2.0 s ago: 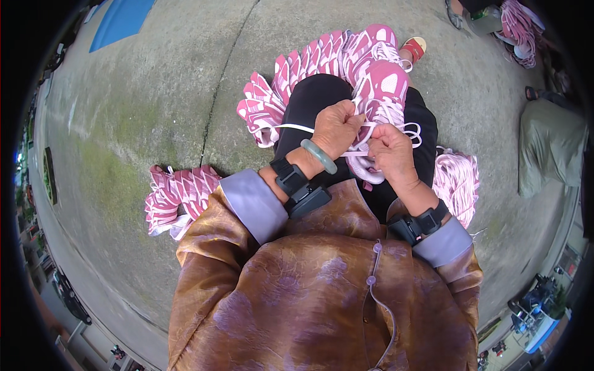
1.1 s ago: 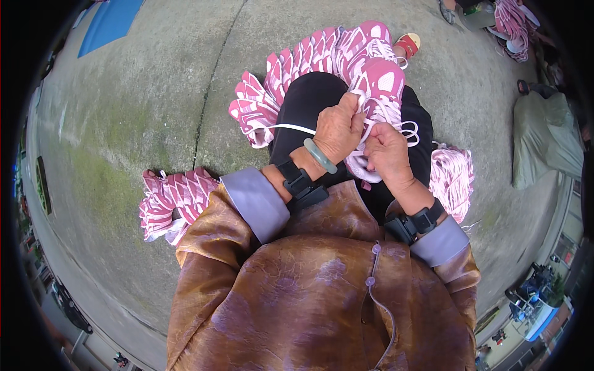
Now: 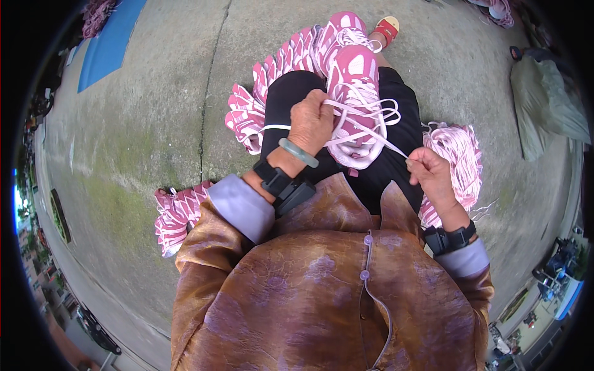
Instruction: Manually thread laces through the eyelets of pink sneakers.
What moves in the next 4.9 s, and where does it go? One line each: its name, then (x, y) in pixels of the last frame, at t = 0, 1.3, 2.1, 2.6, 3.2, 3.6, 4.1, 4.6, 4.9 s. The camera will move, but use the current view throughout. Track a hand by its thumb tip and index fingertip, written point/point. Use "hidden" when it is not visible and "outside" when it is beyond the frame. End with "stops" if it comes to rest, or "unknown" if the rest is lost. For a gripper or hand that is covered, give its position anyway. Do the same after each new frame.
pink sneaker upper: (355, 107) (356, 102) (360, 104) (352, 103) (346, 105) (334, 89) (295, 52) (379, 53) (390, 64)
strung stack of pink sneaker uppers: (290, 56) (290, 56) (290, 56) (290, 56) (306, 57) (338, 57) (309, 63) (303, 54) (308, 50)
pale pink shoelace: (364, 122) (367, 117) (367, 117) (359, 119) (342, 113) (322, 86) (288, 44) (386, 48) (391, 67)
left hand: (326, 104)/(328, 103) (248, 139)/(249, 140) (262, 133)/(260, 129) (343, 153)/(331, 112) (326, 123)/(315, 103) (299, 108)/(297, 95) (274, 60)/(277, 57) (362, 65)/(348, 54) (380, 97)/(366, 79)
right hand: (409, 161)/(410, 163) (388, 141)/(391, 134) (414, 108)/(406, 105) (381, 87)/(366, 99) (370, 83)/(359, 90) (374, 70)/(370, 74) (351, 34)/(351, 32) (404, 54)/(402, 49) (375, 9)/(370, 9)

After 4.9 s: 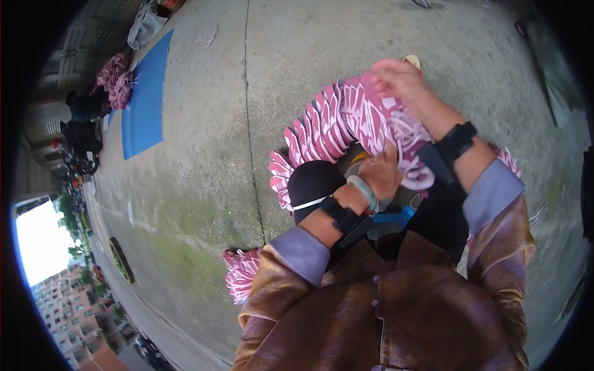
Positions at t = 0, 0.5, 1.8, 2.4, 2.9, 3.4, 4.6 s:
pink sneaker upper: (405, 139) (378, 106) (378, 106) hidden hidden hidden hidden
strung stack of pink sneaker uppers: (329, 121) (340, 129) (343, 132) (336, 137) (304, 86) (234, 55) (304, 198)
left hand: (403, 170)/(388, 150) (268, 200)/(270, 198) (289, 203)/(299, 211) (297, 200)/(307, 202) (275, 168)/(282, 158) (214, 213)/(206, 178) (290, 234)/(295, 237)
right hand: (376, 71)/(371, 70) (343, 113)/(349, 105) (350, 105)/(348, 97) (330, 136)/(335, 134) (347, 74)/(344, 73) (422, 98)/(423, 84) (295, 200)/(292, 191)

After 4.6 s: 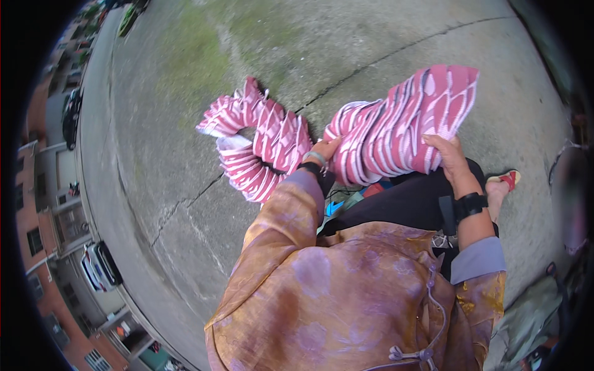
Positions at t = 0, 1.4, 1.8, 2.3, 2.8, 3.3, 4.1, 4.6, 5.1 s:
strung stack of pink sneaker uppers: (394, 134) (425, 143) (445, 158) (486, 162) stops
pink sneaker upper: hidden (508, 147) (499, 178) (456, 198) (460, 194) (451, 189) (448, 191) (459, 195) (461, 195)
left hand: (341, 137)/(332, 142) (440, 126)/(427, 116) (443, 177)/(432, 169) (437, 198)/(431, 188) (444, 201)/(446, 196) (456, 158)/(464, 148) (483, 153)/(483, 144) (442, 212)/(443, 200) (449, 202)/(450, 196)
right hand: (427, 138)/(427, 129) (522, 170)/(522, 152) (509, 212)/(513, 189) (458, 228)/(459, 210) (439, 221)/(471, 210) (438, 225)/(467, 213) (436, 231)/(464, 215) (442, 231)/(460, 222) (449, 230)/(464, 220)

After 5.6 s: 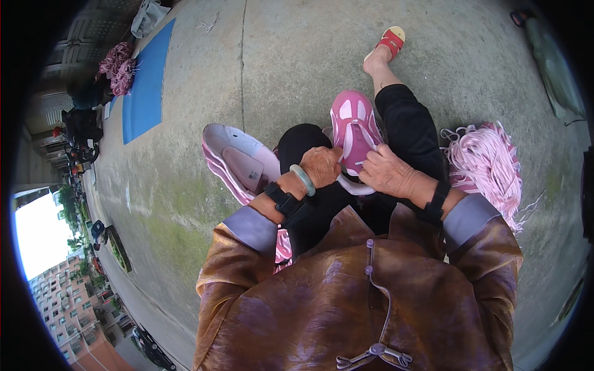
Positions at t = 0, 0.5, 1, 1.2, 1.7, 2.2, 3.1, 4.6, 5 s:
pale pink shoelace: hidden hidden hidden hidden hidden (434, 151) (430, 147) (377, 136) (368, 137)
left hand: (338, 164)/(335, 158) (334, 167)/(330, 161) (338, 171)/(345, 161) (339, 171)/(343, 161) (341, 177)/(345, 170) (322, 161)/(327, 153) (337, 133)/(337, 118) (347, 152)/(346, 150) (354, 147)/(352, 146)
right hand: (370, 177)/(371, 176) (381, 175)/(382, 158) (379, 167)/(380, 160) (380, 168)/(381, 162) (383, 174)/(383, 166) (460, 149)/(459, 149) (434, 130)/(435, 129) (408, 124)/(410, 126) (383, 125)/(376, 115)

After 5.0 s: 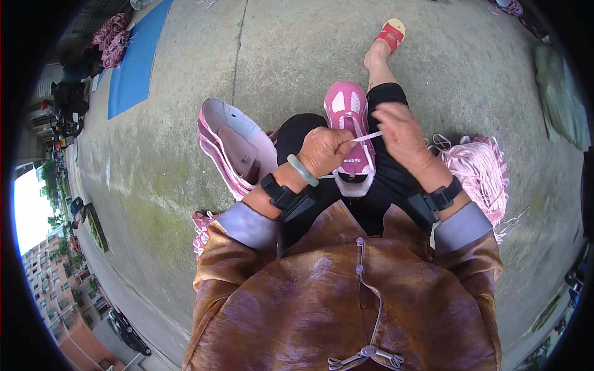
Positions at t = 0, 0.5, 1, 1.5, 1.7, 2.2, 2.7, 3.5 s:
pale pink shoelace: (368, 136) (354, 133) (357, 121) (352, 118) (350, 119) (348, 119) (345, 120) (340, 121)
left hand: (353, 145)/(350, 144) (349, 136)/(340, 133) (345, 131)/(335, 123) (345, 135)/(336, 124) (344, 135)/(336, 124) (344, 125)/(341, 118) (341, 128)/(336, 122) (221, 159)/(218, 157)
right hand: (385, 126)/(379, 115) (356, 137)/(355, 134) (366, 125)/(366, 124) (363, 125)/(365, 125) (356, 126)/(359, 125) (351, 123)/(355, 119) (353, 122)/(354, 119) (383, 119)/(378, 112)

